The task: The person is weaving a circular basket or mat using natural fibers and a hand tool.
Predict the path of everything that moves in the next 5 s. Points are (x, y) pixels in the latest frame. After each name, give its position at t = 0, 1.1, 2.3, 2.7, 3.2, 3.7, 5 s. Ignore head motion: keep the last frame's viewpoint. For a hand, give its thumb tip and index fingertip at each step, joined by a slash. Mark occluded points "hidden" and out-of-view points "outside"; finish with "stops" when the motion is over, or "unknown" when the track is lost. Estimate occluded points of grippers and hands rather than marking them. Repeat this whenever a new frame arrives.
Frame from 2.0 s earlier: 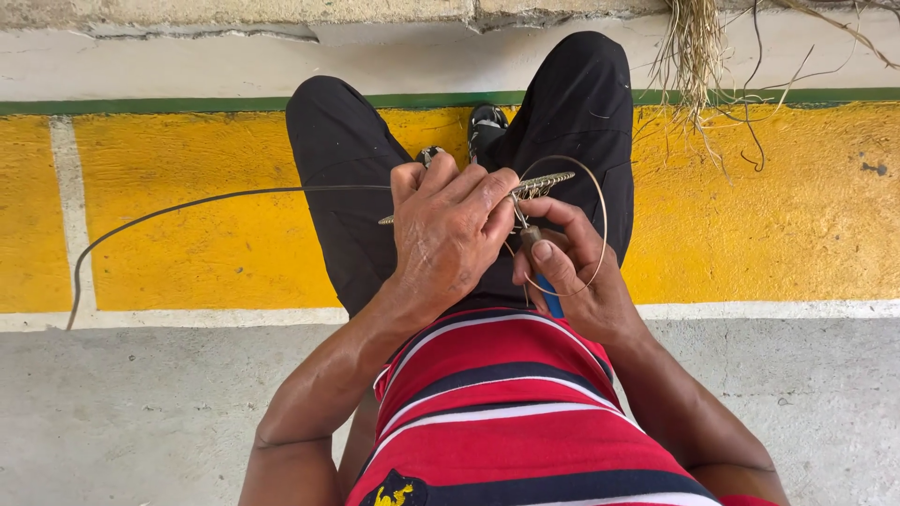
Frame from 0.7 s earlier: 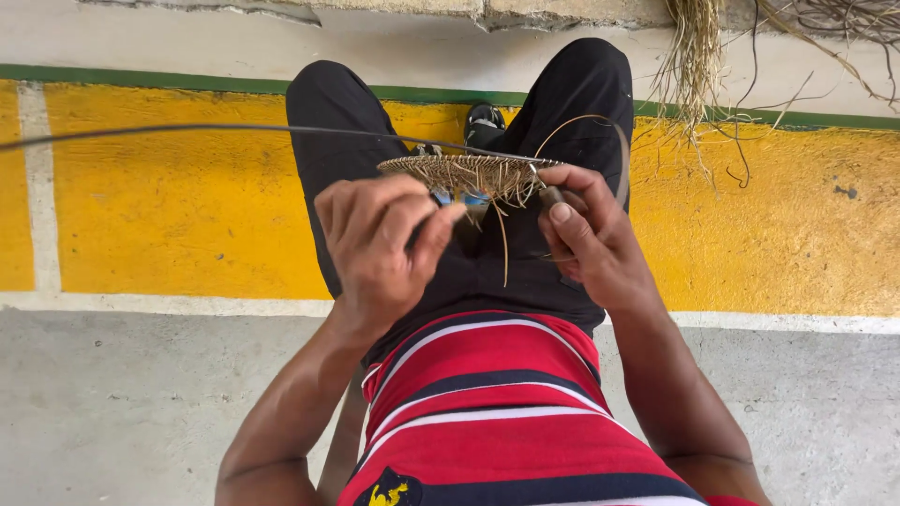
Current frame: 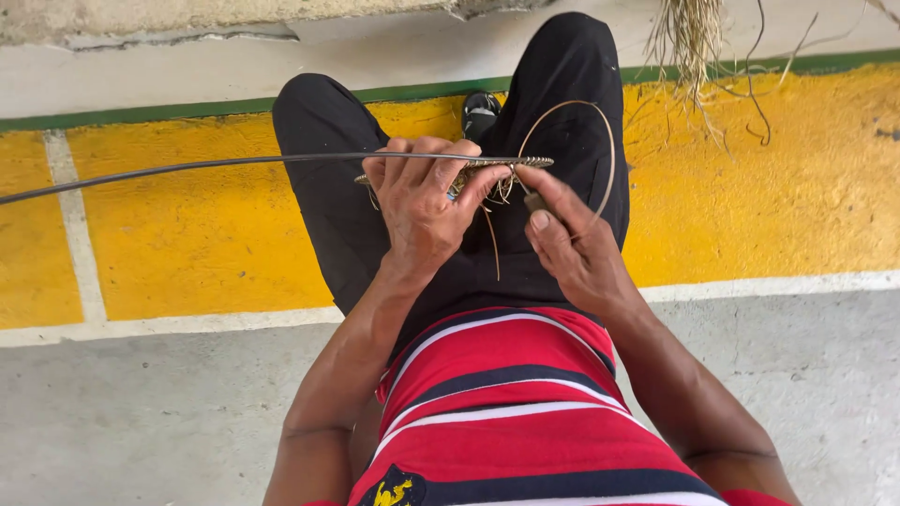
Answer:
blue-handled awl: (539, 209) (527, 218) (527, 207) (528, 210) (522, 209) stops
left hand: (507, 175)/(475, 155) (496, 178)/(475, 163) (489, 175)/(476, 164) (496, 174)/(474, 162) (493, 175)/(476, 162) (483, 174)/(468, 161) (483, 179)/(467, 161)
right hand: (534, 215)/(521, 173) (521, 215)/(501, 179) (526, 215)/(505, 181) (517, 215)/(507, 175) (511, 218)/(501, 173) stops

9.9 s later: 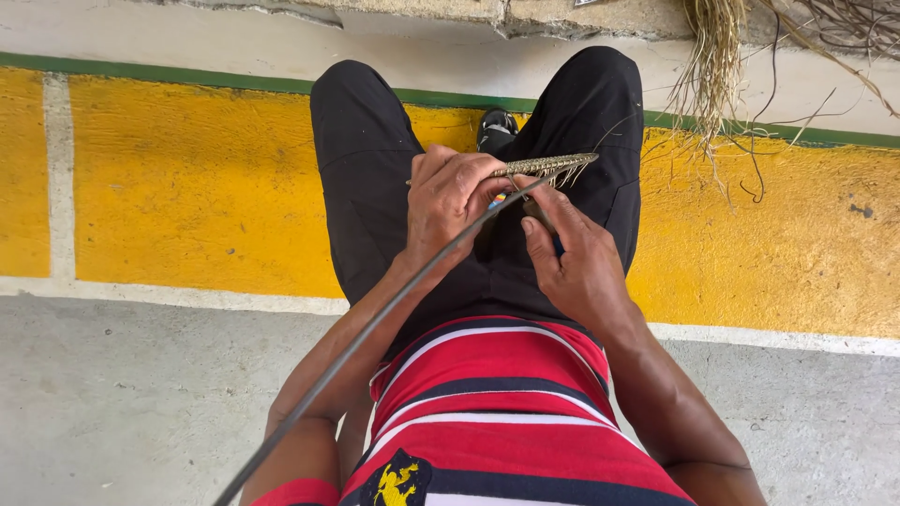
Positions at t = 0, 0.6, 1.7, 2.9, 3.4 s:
round woven fiber mat: (503, 170) (505, 171) (505, 169) (513, 175) (503, 191)
blue-handled awl: (544, 226) (545, 228) (544, 222) (549, 307) (553, 301)
left hand: (514, 184)/(503, 166) (513, 184)/(503, 165) (506, 186)/(499, 164) (457, 131)/(455, 123) (438, 152)/(439, 145)
right hand: (525, 222)/(523, 178) (528, 228)/(524, 182) (523, 220)/(520, 180) (542, 308)/(544, 293) (599, 179)/(605, 164)

